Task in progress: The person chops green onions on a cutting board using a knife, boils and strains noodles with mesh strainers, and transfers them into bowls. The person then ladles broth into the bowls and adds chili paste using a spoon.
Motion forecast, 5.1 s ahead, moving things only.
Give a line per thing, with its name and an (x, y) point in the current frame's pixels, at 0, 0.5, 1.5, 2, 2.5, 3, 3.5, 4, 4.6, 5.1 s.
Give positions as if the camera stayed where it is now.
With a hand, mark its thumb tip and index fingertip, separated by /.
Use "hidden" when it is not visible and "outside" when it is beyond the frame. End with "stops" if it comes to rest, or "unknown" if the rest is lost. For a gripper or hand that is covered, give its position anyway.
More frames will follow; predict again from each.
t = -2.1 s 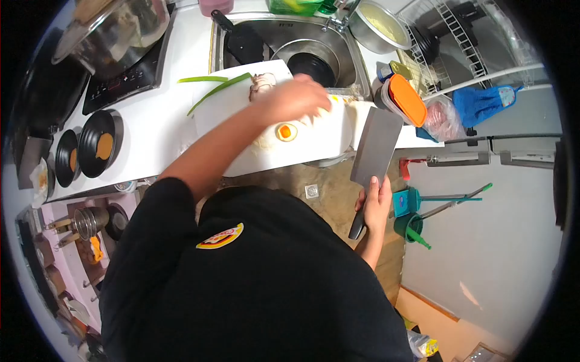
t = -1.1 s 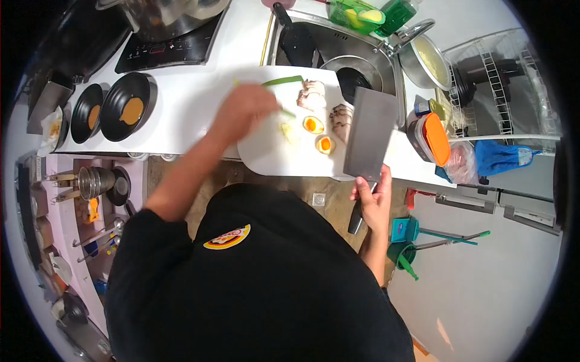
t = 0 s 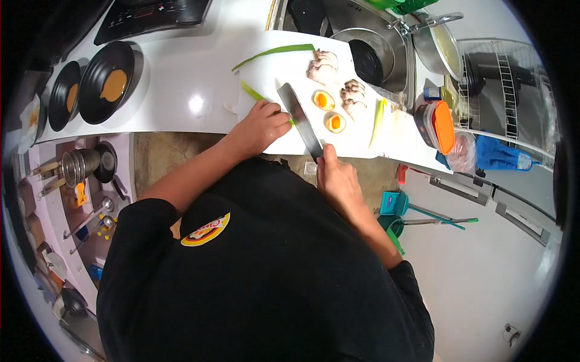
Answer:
steel cleaver: (302, 125) (305, 136) (305, 136) (313, 149) (313, 156) (306, 142) (301, 136) (300, 133) (297, 133) (299, 138)
left hand: (280, 134)/(289, 125) (280, 136)/(293, 125) (278, 133)/(290, 123) (277, 133)/(291, 123) (275, 131)/(290, 122) (273, 133)/(290, 122) (271, 132)/(288, 121) stops
right hand: (323, 162)/(328, 150) (326, 175)/(330, 168) (326, 171)/(333, 165) (336, 187)/(342, 181) (333, 191)/(338, 185) (326, 179)/(331, 175) (323, 175)/(327, 172) (321, 172)/(326, 169) (316, 171)/(323, 166) (323, 179)/(326, 173)

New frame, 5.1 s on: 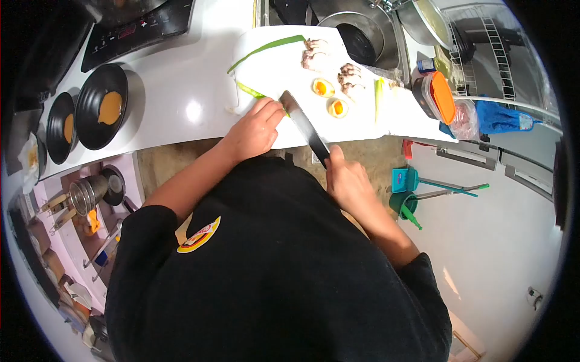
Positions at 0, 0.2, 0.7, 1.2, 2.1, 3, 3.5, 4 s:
steel cleaver: (305, 129) (302, 123) (313, 143) (301, 122) (298, 121) (311, 143) (303, 135) (294, 120)
left hand: (273, 129)/(288, 114) (273, 128)/(288, 113) (274, 127)/(287, 111) (272, 127)/(285, 110) (272, 127)/(283, 109) (270, 126)/(280, 109) stops
right hand: (335, 166)/(337, 159) (328, 160)/(334, 152) (341, 180)/(344, 176) (326, 159)/(331, 155) (323, 157)/(331, 153) (341, 181)/(344, 175) (330, 173)/(334, 167) (321, 156)/(326, 151)

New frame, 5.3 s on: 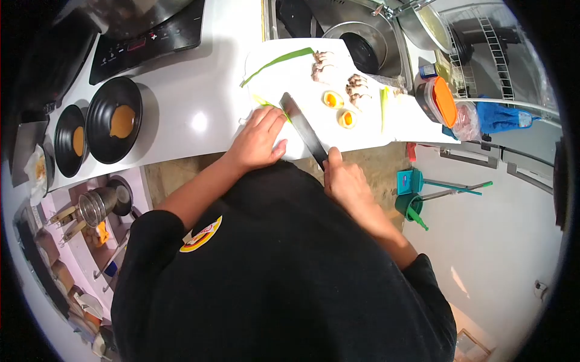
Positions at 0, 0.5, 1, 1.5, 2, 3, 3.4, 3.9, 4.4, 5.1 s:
steel cleaver: (304, 129) (314, 148) (303, 130) (317, 154) (299, 126) (323, 139) (327, 138) (314, 136) (325, 143) (310, 131)
short light green onion piece: (269, 106) (270, 106) (268, 105) (271, 106) (268, 104) (282, 119) stops
left hand: (285, 141)/(288, 119) (285, 140)/(288, 118) (285, 140)/(286, 116) (284, 141)/(285, 117) (285, 140)/(285, 115) (291, 153)/(296, 131) (289, 151)/(293, 128) (291, 151)/(295, 123) (289, 154)/(293, 124) (287, 156)/(294, 124)
right hand: (329, 165)/(337, 163) (341, 183)/(344, 179) (326, 165)/(336, 163) (345, 188)/(347, 184) (325, 164)/(331, 160) (348, 172)/(354, 170) (348, 172)/(352, 170) (345, 168)/(347, 164) (356, 180)/(358, 177) (344, 165)/(345, 160)

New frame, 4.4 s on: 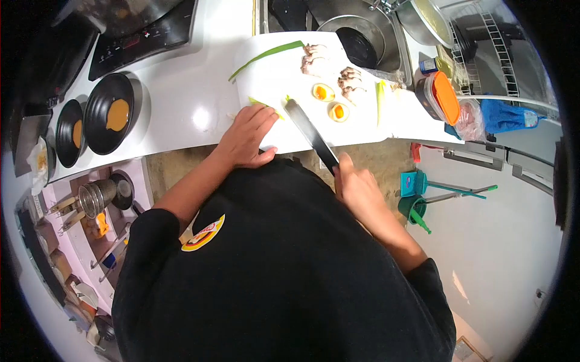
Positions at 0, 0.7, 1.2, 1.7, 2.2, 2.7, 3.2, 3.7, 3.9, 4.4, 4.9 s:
steel cleaver: (312, 136) (295, 124) (296, 125) (310, 142) (308, 144) (294, 128) (290, 122) (307, 134) (289, 120) (305, 137) (287, 125)
right hand: (344, 175)/(347, 172) (330, 158)/(332, 154) (329, 160)/(333, 157) (342, 178)/(347, 175) (340, 176)/(342, 173) (324, 161)/(329, 158) (323, 158)/(328, 155) (337, 169)/(344, 168) (320, 156)/(326, 153) (335, 174)/(340, 170) (321, 161)/(324, 160)

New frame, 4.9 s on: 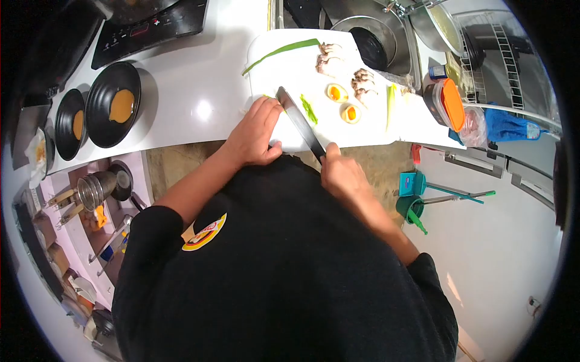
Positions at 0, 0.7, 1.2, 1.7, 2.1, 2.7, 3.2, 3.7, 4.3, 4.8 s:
steel cleaver: (302, 124) (314, 128) (314, 128) (313, 128) (316, 129) (303, 104) (315, 133) (308, 120) (307, 93) (308, 125)
short light green onion piece: (274, 100) (277, 104) (288, 107) stops
right hand: (335, 162)/(336, 161) (339, 162)/(347, 160) (339, 164)/(346, 160) (338, 161)/(343, 157) (341, 164)/(349, 160) (322, 136)/(330, 134) (338, 168)/(346, 162) (332, 153)/(340, 151) (324, 129)/(333, 130) (329, 161)/(336, 159)

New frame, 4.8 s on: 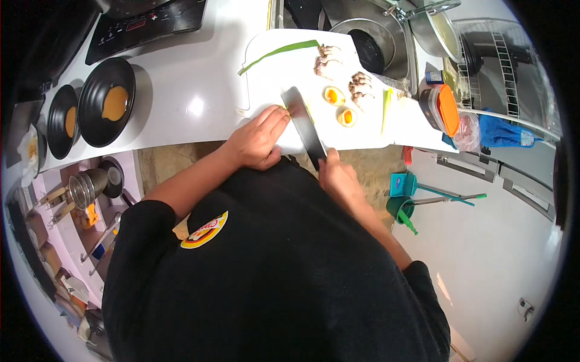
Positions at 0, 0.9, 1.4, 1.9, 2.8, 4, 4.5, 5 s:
steel cleaver: (304, 128) (297, 94) (297, 119) (302, 125) (304, 130) (331, 129) (355, 150) (409, 159)
short light green onion piece: (285, 110) (285, 112) (284, 110) (310, 106) (310, 106) (310, 106) (310, 106) (301, 107)
left hand: (278, 147)/(291, 118) (274, 146)/(288, 116) (273, 147)/(287, 116) (271, 149)/(285, 116) (271, 150)/(284, 117) (311, 120)/(320, 89) (342, 148)/(348, 117) (325, 113)/(324, 96)
right hand: (324, 164)/(331, 162) (312, 131)/(321, 131) (320, 156)/(327, 154) (327, 160)/(336, 156) (333, 164)/(341, 162) (357, 168)/(366, 155) (371, 168)/(374, 164) (415, 197)/(423, 200)

